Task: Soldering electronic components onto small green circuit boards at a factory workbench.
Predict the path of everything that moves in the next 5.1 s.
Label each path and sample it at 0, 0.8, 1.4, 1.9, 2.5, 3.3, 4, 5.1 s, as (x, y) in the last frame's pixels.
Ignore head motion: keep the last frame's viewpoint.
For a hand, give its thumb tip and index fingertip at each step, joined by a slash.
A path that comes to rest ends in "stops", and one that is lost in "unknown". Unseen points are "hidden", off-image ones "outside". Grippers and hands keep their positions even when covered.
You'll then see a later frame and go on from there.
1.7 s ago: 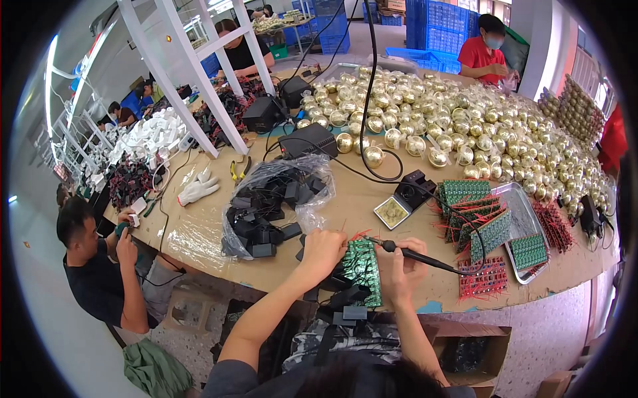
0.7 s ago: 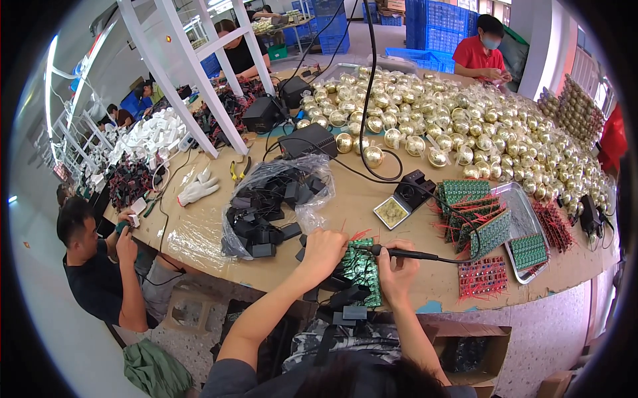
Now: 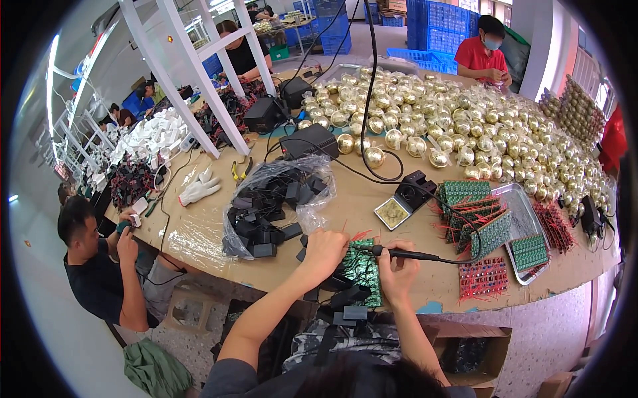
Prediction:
black soldering iron: (397, 253) (413, 254) (418, 253) (419, 253) (421, 253) (417, 254) (414, 254) (406, 254)
small black wired plastic component: hidden hidden hidden hidden (276, 214) hidden hidden (319, 230)
left hand: (342, 247)/(342, 246) (342, 246)/(341, 246) (340, 245)/(335, 241) (262, 196)/(261, 194) (238, 186)/(240, 186) (332, 230)/(332, 225) (341, 231)/(337, 228) (351, 245)/(348, 241)
right hand: (385, 252)/(389, 248) (401, 250)/(407, 246) (409, 249)/(415, 247) stops

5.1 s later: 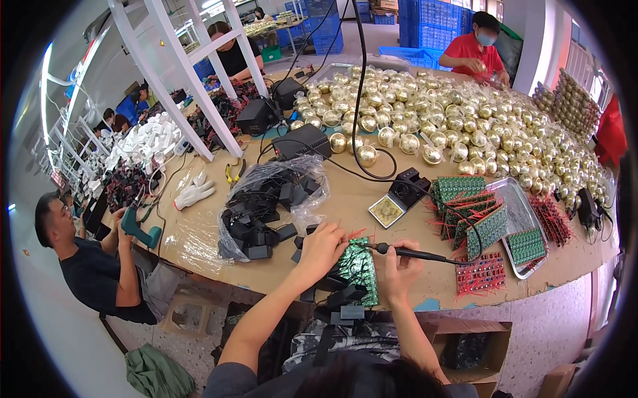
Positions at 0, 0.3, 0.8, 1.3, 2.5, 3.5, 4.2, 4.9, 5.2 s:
black soldering iron: (402, 252) (401, 253) (405, 254) (400, 252) (414, 254) (413, 255) (417, 255) (408, 255) (410, 256)
left hand: (346, 244)/(343, 240) (347, 245)/(344, 242) (349, 243)/(343, 242) (332, 241)/(328, 237) (346, 243)/(342, 240) (311, 251)/(317, 248) (358, 245)/(356, 239) stops
right hand: (390, 247)/(395, 247) (389, 249)/(394, 247) (386, 252)/(391, 248) (371, 245)/(378, 242) (400, 250)/(407, 246) (402, 251)/(409, 247) (404, 251)/(411, 248) (394, 252)/(400, 248) (396, 253)/(402, 248)

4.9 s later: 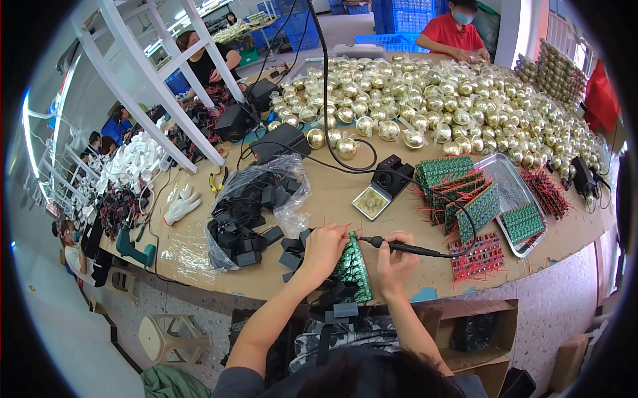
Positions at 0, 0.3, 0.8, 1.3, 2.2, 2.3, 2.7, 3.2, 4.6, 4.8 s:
black soldering iron: (396, 247) (398, 247) (407, 247) (414, 236) (373, 188) stops
green circuit board panel with red wires: (351, 267) (350, 267) (350, 265) (351, 265) (347, 265) (347, 265) (329, 267) (394, 335) hidden hidden
left hand: (345, 240)/(344, 234) (345, 239)/(343, 234) (346, 239)/(344, 235) (348, 238)/(344, 236) (305, 316)/(299, 307) (309, 316)/(304, 306) (306, 313)/(314, 310) (358, 355)/(366, 349) (341, 325)/(345, 319) (338, 319)/(342, 313)
right hand: (383, 244)/(389, 239) (385, 245)/(391, 239) (395, 243)/(402, 239) (401, 228)/(410, 224) (383, 219)/(386, 200) (379, 246)/(383, 234) (348, 287)/(353, 279) (423, 367)/(437, 353) (519, 218)/(514, 201) (518, 229)/(508, 203)

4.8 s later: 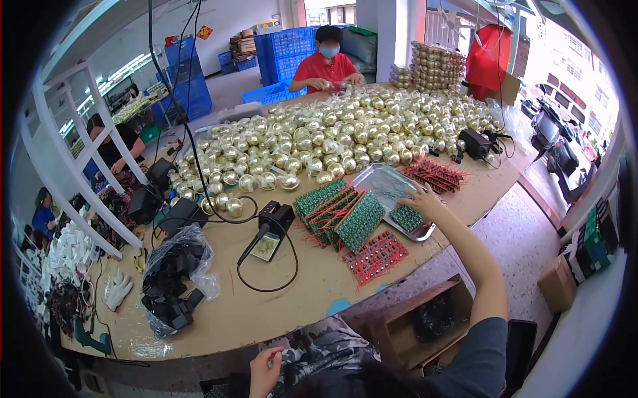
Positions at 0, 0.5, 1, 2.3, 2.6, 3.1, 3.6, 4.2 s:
black soldering iron: (259, 234) (259, 234) (259, 234) (256, 237) (263, 235) (309, 223) (344, 253) (317, 274)
green circuit board panel with red wires: (410, 214) (439, 174) (238, 310) (249, 308) stops
small black wired plastic component: hidden hidden (194, 296) (195, 325) (195, 326) (194, 325) (206, 307) (206, 321)
left hand: (280, 353)/(282, 347) (279, 341)/(284, 335) (205, 330)/(196, 320) (201, 335)/(194, 329) (194, 329)/(191, 327) (186, 309)/(186, 310) (211, 312)/(210, 313) (205, 324)/(209, 316)
right hand: (422, 217)/(402, 200) (426, 192)/(448, 147) (238, 329)/(243, 291) (280, 235)/(264, 226) (280, 232)/(265, 224) (309, 222)/(312, 212) (346, 251)/(344, 241) (318, 276)/(321, 264)

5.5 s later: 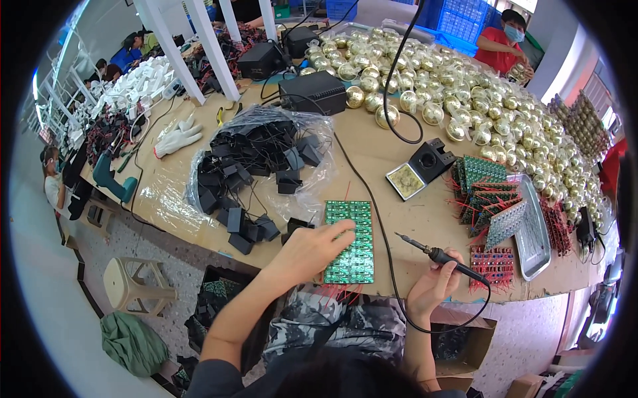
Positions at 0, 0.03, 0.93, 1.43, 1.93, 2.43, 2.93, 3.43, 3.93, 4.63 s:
black soldering iron: (453, 264) (454, 263) (494, 263) (495, 263) (459, 266) (445, 263) (429, 285) (419, 287) (416, 289) (428, 286)
green circuit board panel with red wires: (349, 242) (349, 242) (340, 256) (323, 237) (332, 233) (362, 225) stops
small black wired plastic component: (299, 228) (299, 226) (254, 266) hidden hidden hidden (301, 261) (300, 263) (302, 265) (304, 266)
left hand: (333, 241)/(337, 235) (336, 240)/(342, 234) (304, 257)/(301, 255) (309, 283)/(311, 281) (302, 268)/(301, 266) (313, 253)/(318, 248) (346, 273)/(345, 268) stops
right hand: (455, 261)/(449, 251) (457, 263)/(452, 252) (500, 263)/(496, 250) (499, 264)/(496, 250) (457, 266)/(454, 256) (439, 262)/(441, 254) (420, 285)/(423, 278) (404, 287)/(408, 280) (401, 288)/(405, 282) (411, 287)/(415, 281)

